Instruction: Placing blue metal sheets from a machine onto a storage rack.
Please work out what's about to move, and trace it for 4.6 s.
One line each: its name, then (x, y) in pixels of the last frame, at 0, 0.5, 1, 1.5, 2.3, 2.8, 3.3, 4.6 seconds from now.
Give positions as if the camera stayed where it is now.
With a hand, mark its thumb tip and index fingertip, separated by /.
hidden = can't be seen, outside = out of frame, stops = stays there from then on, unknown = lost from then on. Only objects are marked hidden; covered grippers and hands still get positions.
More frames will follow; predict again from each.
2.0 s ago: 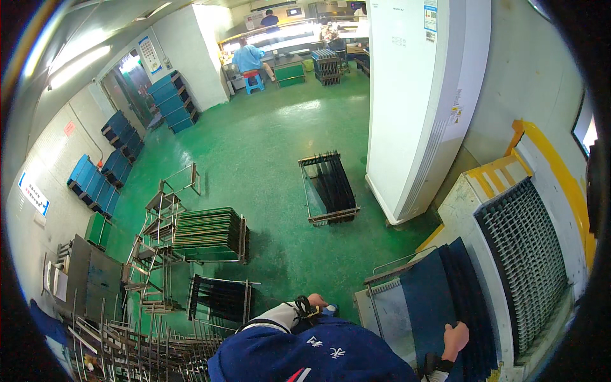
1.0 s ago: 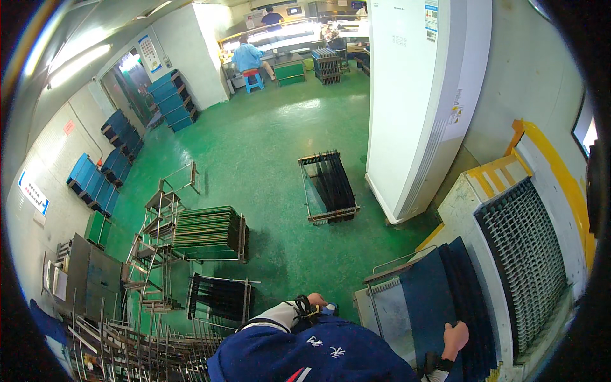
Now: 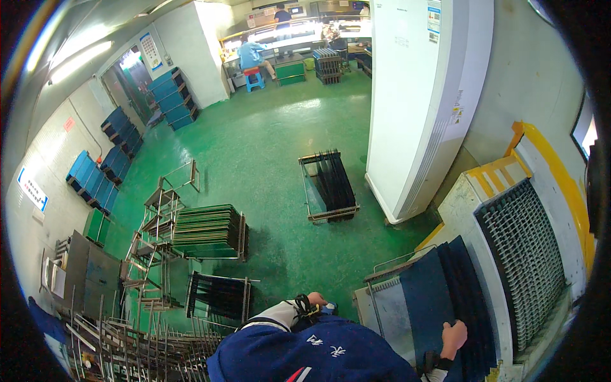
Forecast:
blue metal sheet: (429, 308) (429, 312) (470, 303) (534, 271) (539, 254) (539, 249) (541, 249) (546, 239)
right hand: (447, 326)/(457, 324) (446, 328)/(454, 325) (491, 333)/(499, 334) (537, 337)/(535, 332) (533, 274)/(528, 272) (529, 268)/(533, 268) (529, 265)/(537, 265) (445, 332)/(462, 320)

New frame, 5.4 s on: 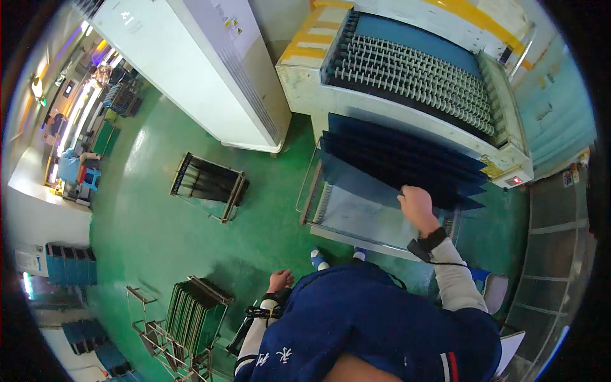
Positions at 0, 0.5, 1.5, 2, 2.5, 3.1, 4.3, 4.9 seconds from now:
blue metal sheet: (382, 186) (384, 184) (438, 93) (422, 87) (423, 76) (417, 61) stops
left hand: (290, 271)/(291, 273) (290, 271)/(290, 274) (302, 257)/(304, 260) (303, 261)/(301, 265) (303, 264)/(302, 267) (304, 265)/(304, 266) (313, 276)/(313, 278) (304, 269)/(305, 273)
right hand: (401, 199)/(405, 196) (401, 199)/(405, 197) (491, 148)/(485, 138) (438, 127)/(435, 128) (431, 120)/(425, 126) (423, 126)/(414, 136) (410, 188)/(411, 182) (412, 186)/(416, 178)

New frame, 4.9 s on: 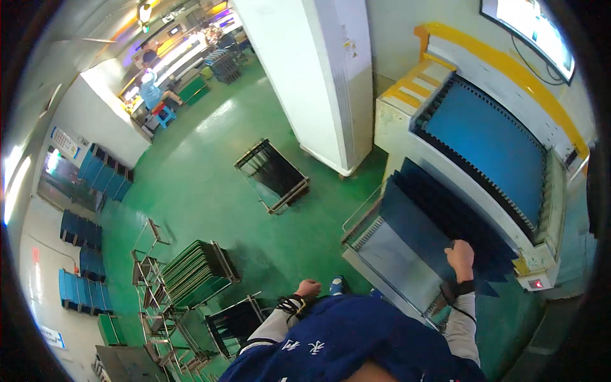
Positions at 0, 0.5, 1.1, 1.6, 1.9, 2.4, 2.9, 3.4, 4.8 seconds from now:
left hand: (321, 282)/(320, 286) (311, 284)/(311, 288) (312, 286)/(311, 289) (316, 287)/(315, 290) (320, 286)/(319, 288) (326, 280)/(324, 283) (326, 277)/(325, 280) (325, 278)/(324, 281) (297, 254)/(296, 258)
right hand: (448, 251)/(454, 246) (450, 250)/(461, 241) (450, 252)/(459, 244) (450, 252)/(458, 244) (450, 250)/(458, 243) (452, 246)/(459, 238) stops

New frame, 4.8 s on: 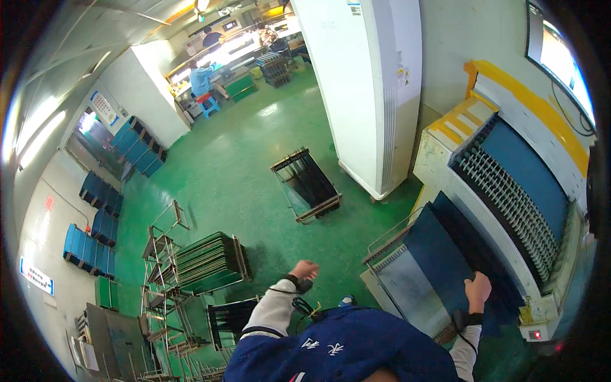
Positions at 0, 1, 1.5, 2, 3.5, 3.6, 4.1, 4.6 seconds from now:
blue metal sheet: (441, 261) (440, 262) (441, 262) (441, 262) (466, 266) (474, 260) (526, 224) (510, 219)
left hand: (318, 266)/(317, 269) (364, 319)/(376, 332) (357, 315)/(373, 329) (366, 315)/(377, 332) (359, 314)/(372, 323) (365, 318)/(382, 323) (382, 322)/(394, 324) (376, 317)/(384, 320)
right hand: (468, 282)/(477, 275) (467, 284)/(476, 277) (468, 283)/(475, 280) (467, 285)/(476, 278) (486, 291)/(493, 287) (501, 294)/(510, 289) (520, 300)/(526, 289) (511, 262)/(511, 259)

